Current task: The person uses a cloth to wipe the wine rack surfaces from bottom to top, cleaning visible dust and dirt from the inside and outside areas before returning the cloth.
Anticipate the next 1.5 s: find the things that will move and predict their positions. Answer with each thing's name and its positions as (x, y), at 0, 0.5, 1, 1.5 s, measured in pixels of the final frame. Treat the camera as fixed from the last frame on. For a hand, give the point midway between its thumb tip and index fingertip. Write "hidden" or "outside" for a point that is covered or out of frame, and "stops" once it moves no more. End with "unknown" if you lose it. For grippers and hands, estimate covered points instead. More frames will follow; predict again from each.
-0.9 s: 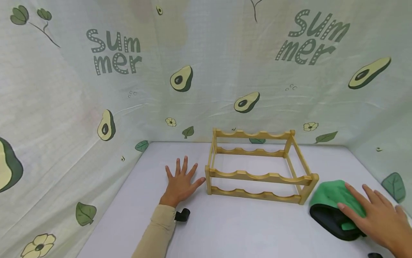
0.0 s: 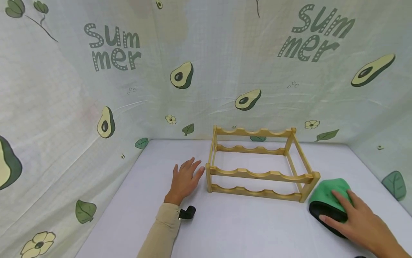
green and black cloth: (331, 203) (331, 200) (331, 198) (336, 192)
left hand: (202, 166) (202, 157) (208, 158) (216, 167)
right hand: (335, 205) (332, 208) (337, 205) (349, 197)

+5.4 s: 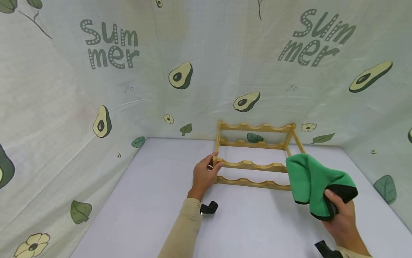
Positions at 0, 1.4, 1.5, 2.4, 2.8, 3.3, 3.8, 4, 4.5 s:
green and black cloth: hidden (248, 198) (246, 197) (238, 200) (234, 199) (230, 194) (227, 189) stops

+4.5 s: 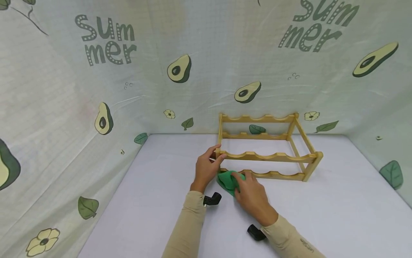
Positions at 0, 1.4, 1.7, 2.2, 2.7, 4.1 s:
green and black cloth: (230, 182) (255, 183) (261, 183) (272, 184) (285, 184) (295, 182)
right hand: (237, 184) (266, 183) (273, 183) (284, 185) (299, 183) (309, 180)

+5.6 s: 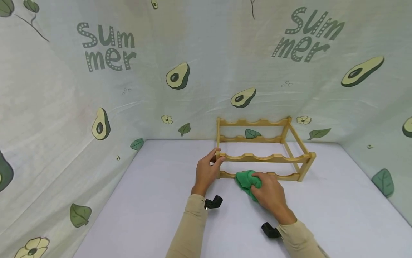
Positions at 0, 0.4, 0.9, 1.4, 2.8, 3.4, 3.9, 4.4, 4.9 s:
green and black cloth: (248, 183) (245, 182) (228, 182) (234, 182) (275, 185) (290, 186) (301, 186) (309, 179) (316, 172)
right hand: (256, 183) (251, 184) (234, 184) (242, 182) (285, 183) (301, 185) (312, 184) (322, 178) (331, 171)

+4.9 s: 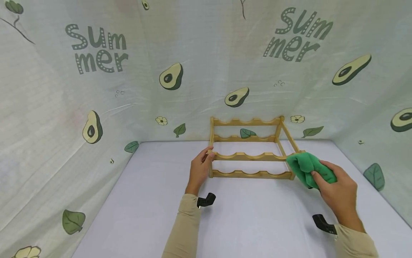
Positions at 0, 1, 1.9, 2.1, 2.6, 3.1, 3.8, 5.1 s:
green and black cloth: (309, 170) (305, 177) (294, 183) (296, 179) (304, 171) (290, 170) (269, 173) (225, 172)
right hand: (324, 169) (318, 176) (307, 183) (310, 178) (319, 169) (303, 167) (278, 170) (232, 172)

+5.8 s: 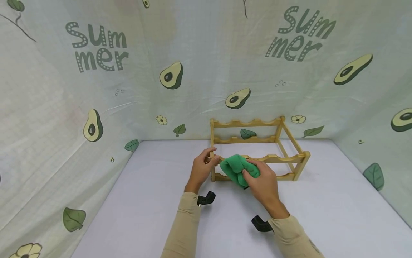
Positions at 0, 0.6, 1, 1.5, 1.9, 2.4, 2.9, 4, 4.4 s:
green and black cloth: (239, 170) (257, 169) (267, 171) (289, 174) (300, 178) (300, 166) (279, 148) (238, 156) (229, 157)
wooden wine rack: (255, 149) (255, 149) (253, 150) (252, 153) (255, 157) (256, 161) (258, 164) stops
left hand: (219, 153) (216, 149) (214, 151) (212, 154) (212, 157) (212, 161) (212, 164) stops
right hand: (248, 167) (268, 168) (279, 169) (302, 172) (312, 172) (311, 158) (285, 139) (239, 149) (230, 151)

